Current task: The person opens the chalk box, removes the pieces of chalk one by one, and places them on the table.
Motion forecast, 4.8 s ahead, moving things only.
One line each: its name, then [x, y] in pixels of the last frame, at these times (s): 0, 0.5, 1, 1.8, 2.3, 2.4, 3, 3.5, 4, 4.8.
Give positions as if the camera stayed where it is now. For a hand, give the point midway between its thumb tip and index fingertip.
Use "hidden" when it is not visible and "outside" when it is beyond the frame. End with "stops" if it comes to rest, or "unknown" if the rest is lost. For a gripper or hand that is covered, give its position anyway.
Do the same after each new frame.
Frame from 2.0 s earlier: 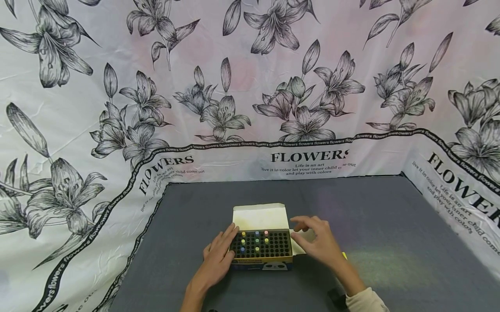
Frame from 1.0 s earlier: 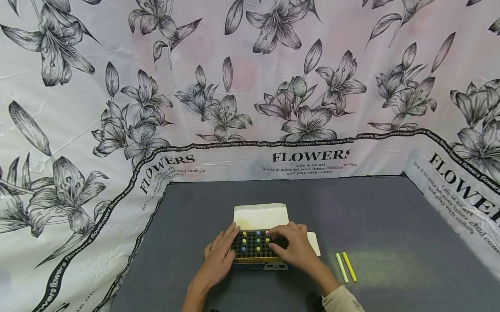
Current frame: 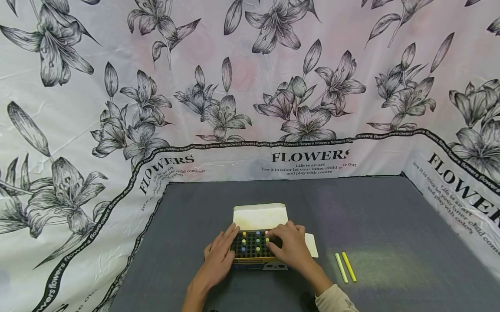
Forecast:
pale yellow chalk stick: [267, 240] [267, 239] [268, 236] [280, 235] [300, 232] [307, 231] [343, 236] [356, 252] [357, 263] [359, 271]
right hand: [270, 240] [269, 238] [271, 235] [285, 225] [304, 221] [312, 221] [346, 226] [354, 239] [352, 249] [351, 253]

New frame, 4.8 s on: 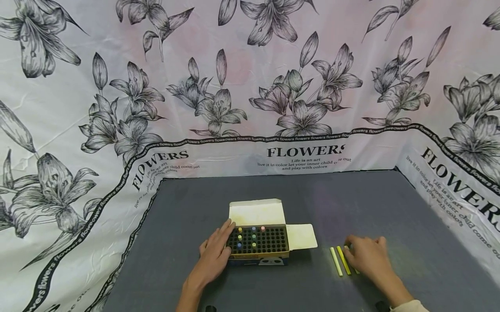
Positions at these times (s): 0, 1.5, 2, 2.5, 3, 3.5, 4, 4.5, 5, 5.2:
pink chalk stick: [263, 228] [263, 228] [263, 228] [263, 228] [263, 228] [263, 226] [262, 225] [266, 225] [282, 223] [288, 224]
right hand: [346, 247] [283, 227] [268, 229] [266, 229] [266, 228] [265, 227] [264, 224] [269, 222] [286, 217] [293, 217]

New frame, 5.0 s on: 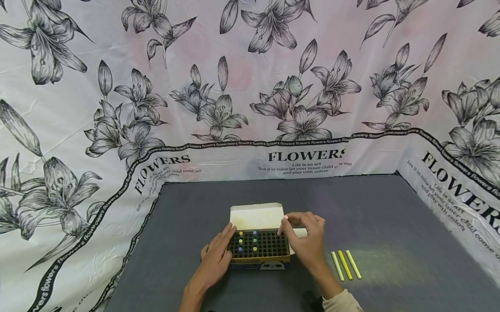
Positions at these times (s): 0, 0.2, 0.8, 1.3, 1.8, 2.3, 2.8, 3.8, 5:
pink chalk stick: [282, 226] [289, 227] [313, 230] [345, 235] [358, 246] [362, 258] [362, 264] stops
right hand: [286, 220] [293, 220] [318, 220] [348, 224] [358, 233] [357, 242] [356, 249] [354, 239] [274, 232]

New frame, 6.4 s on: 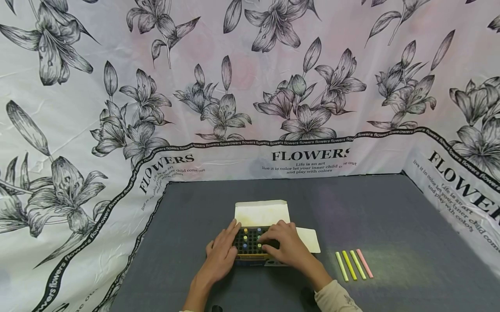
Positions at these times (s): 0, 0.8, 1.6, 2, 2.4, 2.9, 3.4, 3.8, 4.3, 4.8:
yellow-green chalk stick: [259, 245] [260, 245] [259, 243] [261, 241] [268, 236] [289, 228] [318, 229] [342, 235] [369, 248] [372, 258]
right hand: [264, 244] [263, 245] [263, 242] [265, 235] [272, 230] [297, 220] [323, 218] [346, 225] [369, 233] [366, 244]

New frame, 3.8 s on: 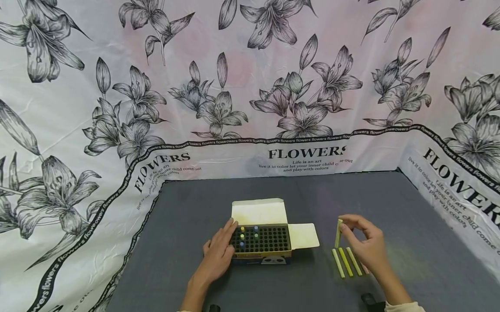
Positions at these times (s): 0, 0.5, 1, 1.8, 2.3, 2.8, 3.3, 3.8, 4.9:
yellow-green chalk stick: [338, 233] [365, 245] [368, 255] [370, 264] stops
right hand: [343, 223] [365, 230] [363, 241] [361, 248] [354, 233] [330, 219] [290, 221] [264, 233] [259, 235]

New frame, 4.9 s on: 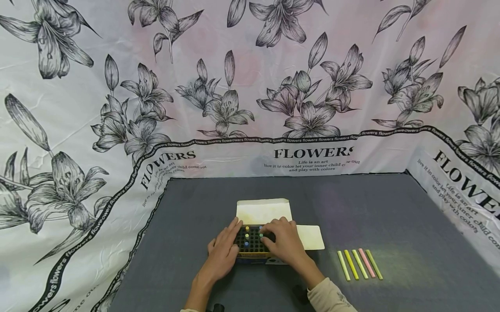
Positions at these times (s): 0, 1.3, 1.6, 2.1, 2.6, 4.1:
teal green chalk stick: [261, 235] [263, 230] [264, 228] [277, 229] [296, 227] [372, 245]
right hand: [264, 235] [265, 225] [268, 221] [281, 218] [300, 216] [371, 229]

